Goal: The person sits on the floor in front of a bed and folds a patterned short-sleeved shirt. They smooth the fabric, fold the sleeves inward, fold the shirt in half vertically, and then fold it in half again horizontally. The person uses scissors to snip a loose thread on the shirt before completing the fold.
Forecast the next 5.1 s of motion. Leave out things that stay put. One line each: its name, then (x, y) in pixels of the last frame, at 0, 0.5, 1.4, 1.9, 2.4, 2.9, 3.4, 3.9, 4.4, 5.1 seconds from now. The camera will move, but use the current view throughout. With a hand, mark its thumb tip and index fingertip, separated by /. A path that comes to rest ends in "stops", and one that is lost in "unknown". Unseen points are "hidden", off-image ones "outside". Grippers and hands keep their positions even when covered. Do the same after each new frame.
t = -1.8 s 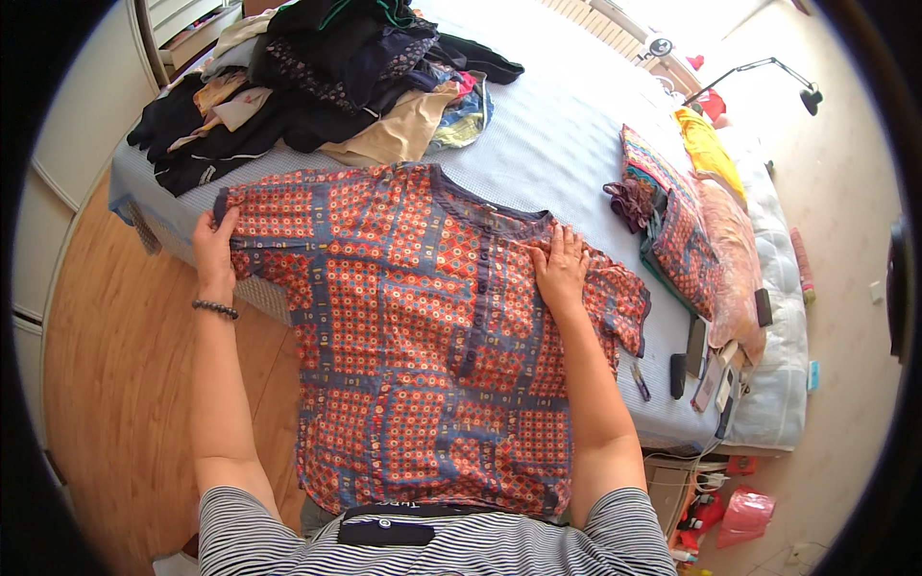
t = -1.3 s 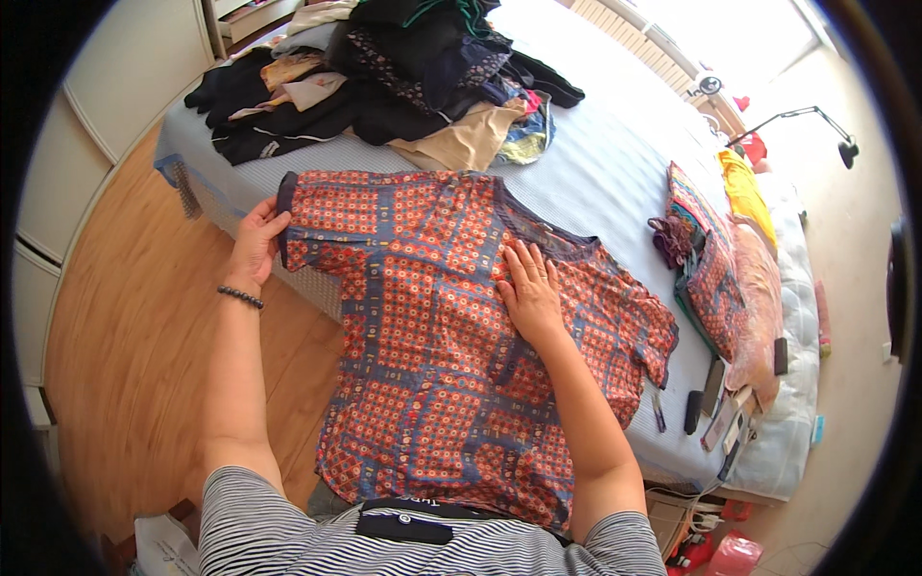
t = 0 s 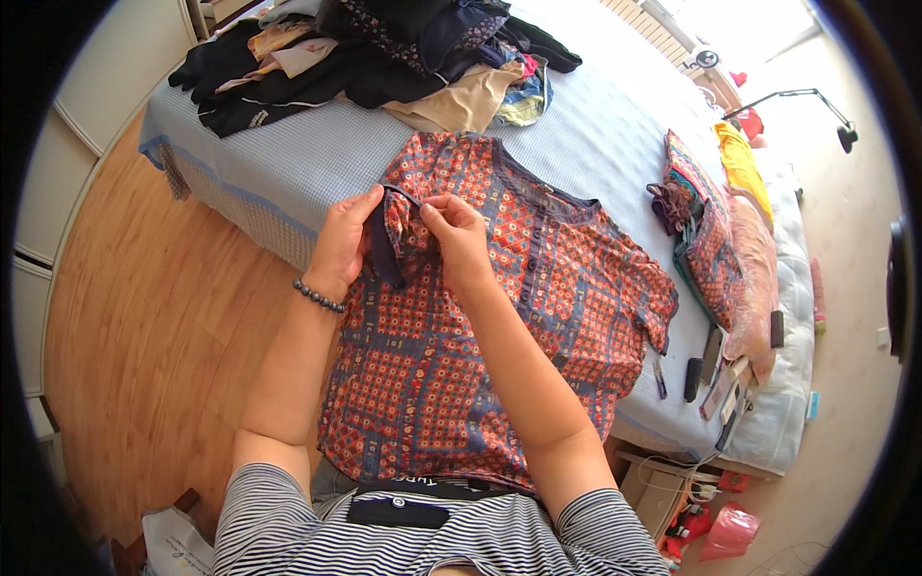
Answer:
red and blue patterned short-sleeved shirt: (480, 317) (481, 316) (494, 324) (500, 324) (501, 325) (501, 325) (500, 325) (499, 326) (511, 350) (505, 332)
small purple thread scissors: (660, 379) (660, 379) (660, 379) (660, 379) (660, 379) (660, 379) (660, 379) (660, 379) (664, 366) (520, 281)
left hand: (377, 189)/(393, 195) (372, 187)/(387, 195) (427, 253)/(419, 251) (451, 257)/(455, 250) (444, 256)/(442, 252) (448, 251)/(445, 251) (446, 263)/(444, 255) (441, 253)/(439, 253) (446, 248)/(440, 246) (464, 268)/(461, 250)
right hand: (422, 205)/(420, 205) (433, 192)/(423, 207) (476, 256)/(476, 237) (470, 255)/(476, 238) (468, 256)/(474, 240) (468, 257)/(474, 241) (469, 257)/(474, 242) (468, 260)/(474, 243) (656, 358)/(665, 351) (509, 287)/(506, 263)

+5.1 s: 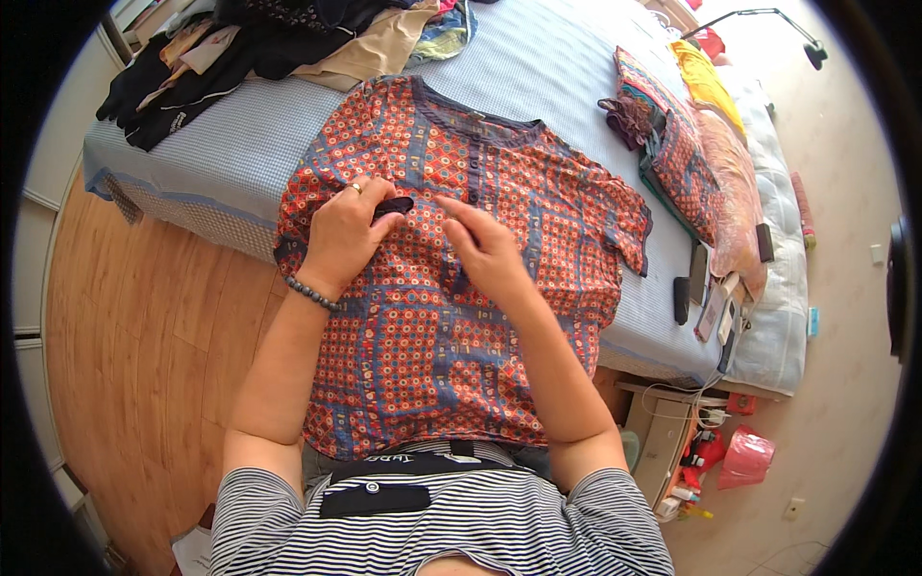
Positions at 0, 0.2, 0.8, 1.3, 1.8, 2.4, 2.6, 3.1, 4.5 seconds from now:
small purple thread scissors: (449, 213) (416, 219) (395, 208) (414, 204) (403, 215) (392, 214) stops
left hand: (397, 214)/(389, 196) (384, 207)/(381, 202) (378, 198)/(375, 199) (370, 202)/(365, 201) (378, 204)/(373, 204) (373, 197)/(366, 198) stops
right hand: (447, 224)/(440, 199) (420, 231)/(423, 203) (406, 219)/(408, 207) (415, 207)/(428, 194) (410, 223)/(419, 207) (397, 223)/(403, 207) (389, 220)/(398, 208) (389, 216)/(400, 208) (395, 223)/(406, 210)

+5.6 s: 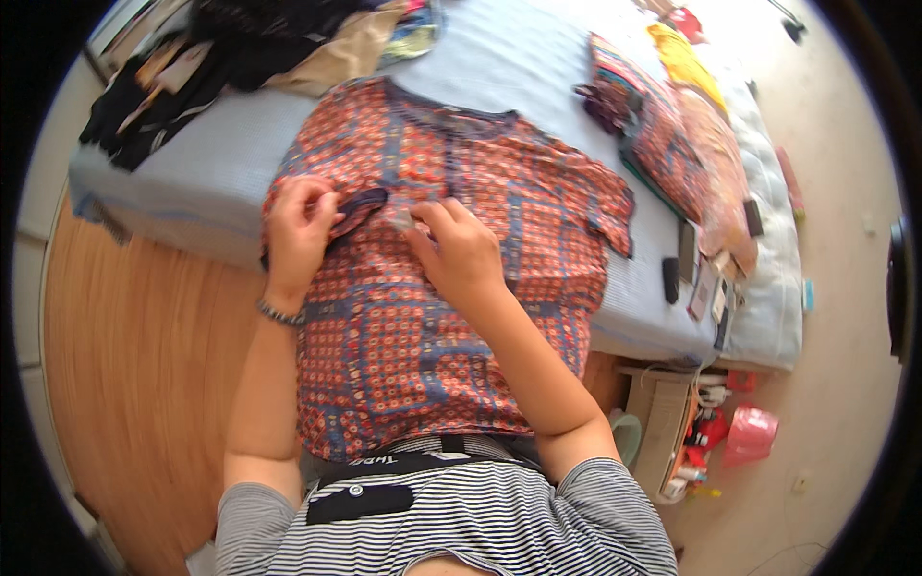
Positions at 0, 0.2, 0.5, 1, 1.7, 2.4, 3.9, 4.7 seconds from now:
small purple thread scissors: (412, 225) (540, 296) (543, 352) (553, 360) (601, 320) (632, 253) (527, 251) (577, 258)
left hand: (331, 193)/(332, 196) (445, 206)/(444, 210) (638, 248)/(635, 246) (636, 246)/(631, 242) (681, 428)/(708, 400) outside (513, 234)/(505, 230) (525, 252)/(527, 248)
right hand: (411, 232)/(421, 218) (531, 300)/(540, 284) (528, 347)/(535, 333) (541, 362)/(547, 343) (594, 314)/(596, 301) (627, 248)/(624, 250) (521, 251)/(534, 247) (569, 248)/(566, 251)

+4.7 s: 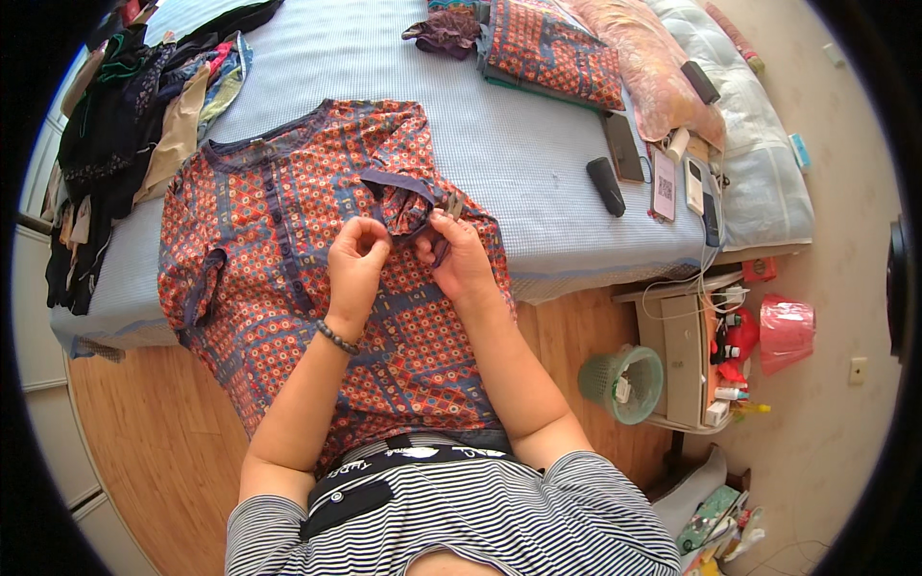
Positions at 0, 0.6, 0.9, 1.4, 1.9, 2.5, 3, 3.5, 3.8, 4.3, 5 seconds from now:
small purple thread scissors: (449, 219) (468, 214) (461, 215) (464, 230) (447, 228) (450, 229) (556, 189) (508, 221) (472, 225) (503, 203) (513, 206)
left hand: (387, 238)/(386, 233) (412, 235)/(410, 197) (422, 222)/(429, 200) (422, 218)/(425, 215) (428, 217)/(432, 215) (430, 220)/(434, 218) (427, 226)/(435, 218) (382, 218)/(385, 191) (379, 193)/(381, 188) (387, 176)/(407, 169) (390, 188)/(408, 172)
right hand: (435, 213)/(432, 217) (432, 220)/(436, 213) (429, 222)/(429, 215) (444, 225)/(444, 211) (437, 230)/(440, 212) (439, 224)/(438, 210) (548, 190)/(561, 180) (473, 222)/(482, 213) (444, 220)/(452, 225) (485, 199)/(481, 202) (495, 199)/(486, 202)

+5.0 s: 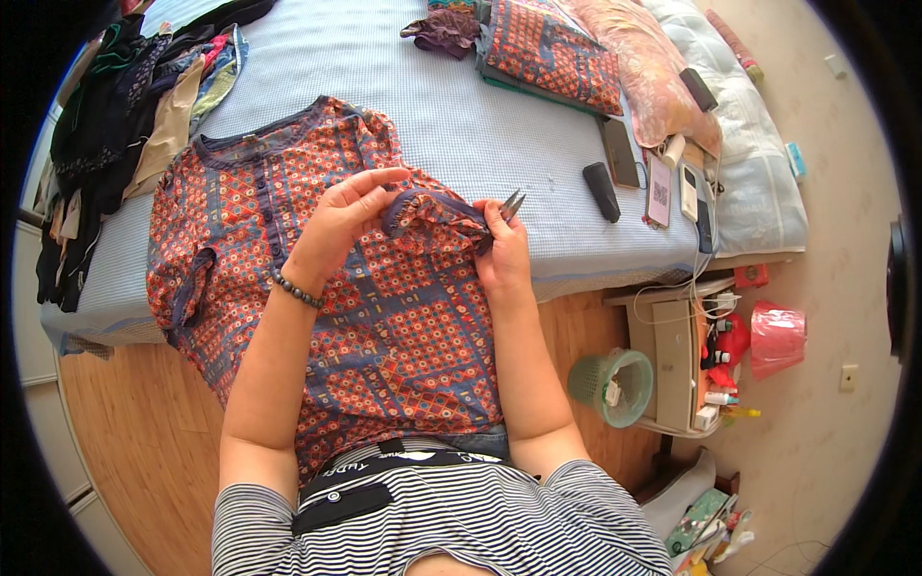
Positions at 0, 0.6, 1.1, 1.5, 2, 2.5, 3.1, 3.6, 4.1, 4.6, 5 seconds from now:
small purple thread scissors: (509, 209) (487, 232) (497, 229) (511, 228) (474, 237) (472, 235) (549, 218) (509, 222) (568, 190) (492, 230) (524, 225)
left hand: (384, 189)/(402, 173) (437, 219)/(442, 194) (451, 222)/(454, 200) (453, 223)/(456, 201) (452, 217)/(450, 196) (456, 223)/(452, 198) (452, 223)/(449, 197) (451, 220)/(449, 194) (451, 223)/(452, 196) (453, 221)/(454, 193) (446, 219)/(447, 191)
right hand: (490, 201)/(480, 204) (455, 227)/(458, 226) (470, 227)/(470, 224) (481, 220)/(480, 224) (483, 242)/(483, 243) (470, 235)/(473, 235) (526, 202)/(525, 206) (476, 214)/(477, 218) (549, 182)/(550, 192) (464, 219)/(468, 222) (494, 215)/(493, 222)

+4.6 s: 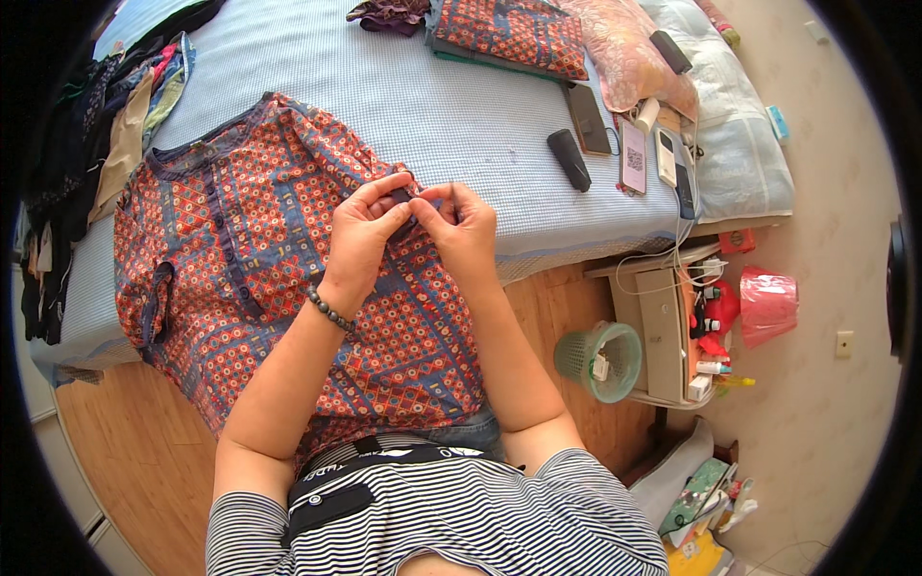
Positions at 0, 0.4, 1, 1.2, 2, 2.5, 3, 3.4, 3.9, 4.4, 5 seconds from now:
small purple thread scissors: (449, 210) (484, 202) (472, 205) (470, 202) (439, 222) (438, 218) (451, 228) (480, 201) (474, 212) (479, 217) (434, 216)
left hand: (407, 204)/(406, 175) (399, 203)/(399, 174) (395, 201)/(397, 173) (418, 211)/(420, 198) (416, 215)/(421, 203) (416, 216)/(419, 203) (419, 216)/(422, 204) (415, 214)/(420, 202) (353, 215)/(365, 203) (348, 219)/(347, 194) (348, 214)/(341, 185)
right hand: (418, 201)/(423, 203) (450, 194)/(450, 202) (436, 197)/(437, 199) (435, 199)/(434, 200) (429, 220)/(436, 210) (426, 216)/(431, 209) (435, 212)/(436, 206) (451, 201)/(453, 191) (449, 211)/(448, 203) (454, 217)/(454, 210) (406, 218)/(413, 210)

